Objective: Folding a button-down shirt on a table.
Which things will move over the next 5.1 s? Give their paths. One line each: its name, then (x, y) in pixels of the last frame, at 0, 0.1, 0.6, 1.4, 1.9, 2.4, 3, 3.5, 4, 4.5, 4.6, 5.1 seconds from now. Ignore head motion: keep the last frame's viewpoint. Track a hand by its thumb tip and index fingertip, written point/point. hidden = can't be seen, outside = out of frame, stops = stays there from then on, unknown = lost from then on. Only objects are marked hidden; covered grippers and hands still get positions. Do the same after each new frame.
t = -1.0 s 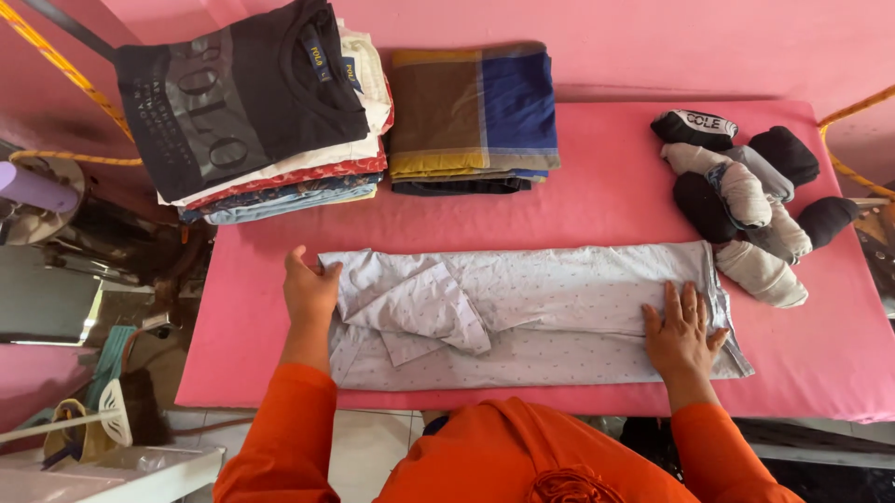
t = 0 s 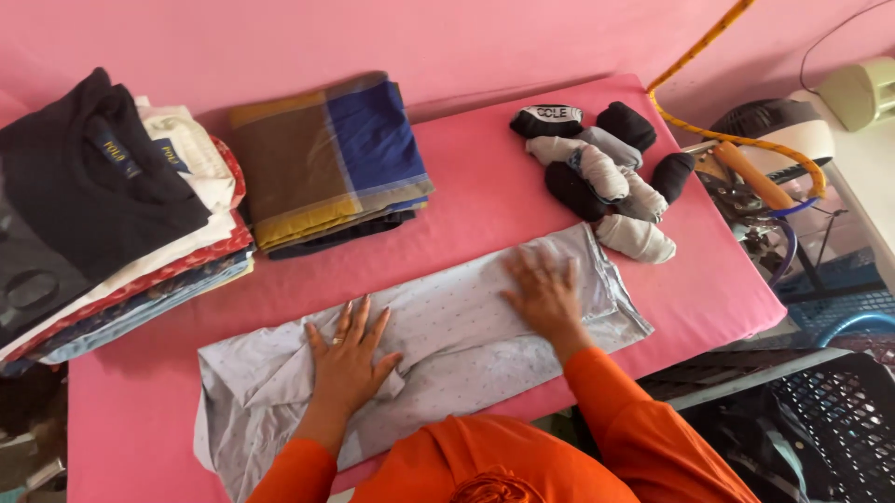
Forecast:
light gray patterned button-down shirt: (420, 349) (420, 349) (417, 351) (431, 353) (350, 393) (331, 400) (325, 395) (342, 389) (338, 397) (345, 396) (345, 395) (346, 388)
left hand: (399, 354)/(389, 311) (397, 357)/(386, 313) (438, 330)/(429, 299) (441, 315)/(421, 281) (426, 385)/(419, 346) (262, 390)/(271, 374) (258, 402)/(218, 385) (229, 376)/(223, 380) (278, 395)/(278, 380) (308, 413)/(284, 401) (302, 414)/(282, 402) (248, 395)/(227, 386)
right hand: (505, 291)/(505, 259) (542, 277)/(548, 247) (570, 287)/(609, 275) (599, 262)/(588, 225) (457, 298)/(440, 237) (349, 407)/(322, 369) (411, 336)/(409, 307) (411, 287)/(415, 281) (382, 342)/(383, 330) (374, 362)/(375, 327) stops

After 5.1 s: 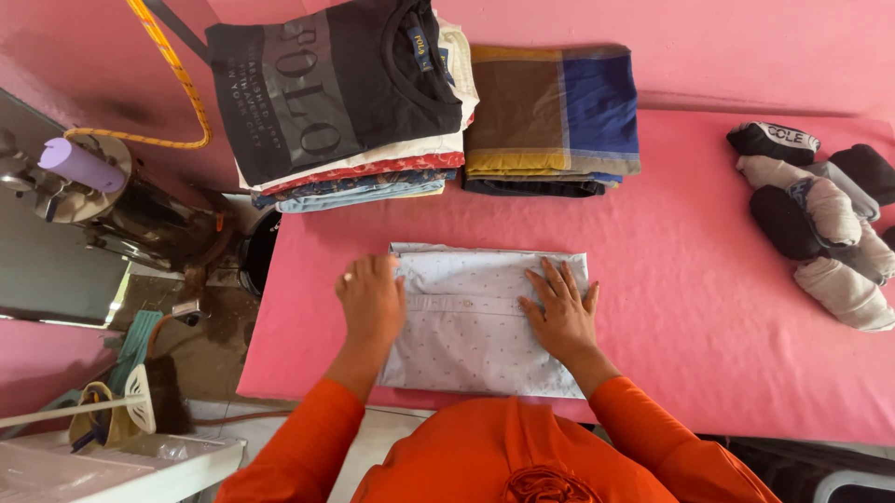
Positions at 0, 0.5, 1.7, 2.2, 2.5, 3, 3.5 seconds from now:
light gray patterned button-down shirt: (482, 320) (482, 320) (556, 277) (601, 279) (586, 296) (597, 300) (597, 111)
left hand: (406, 287)/(396, 272) (443, 289)/(417, 249) (568, 256)/(567, 232) (521, 252)/(520, 240) (500, 269)/(486, 267) (517, 295)/(517, 270) (481, 130)/(459, 63)
right hand: (522, 300)/(528, 275) (527, 289)/(535, 259) (642, 317)/(614, 302) (770, 292)/(710, 288) (707, 310)/(704, 316) (702, 317)/(684, 317) (713, 123)/(716, 106)

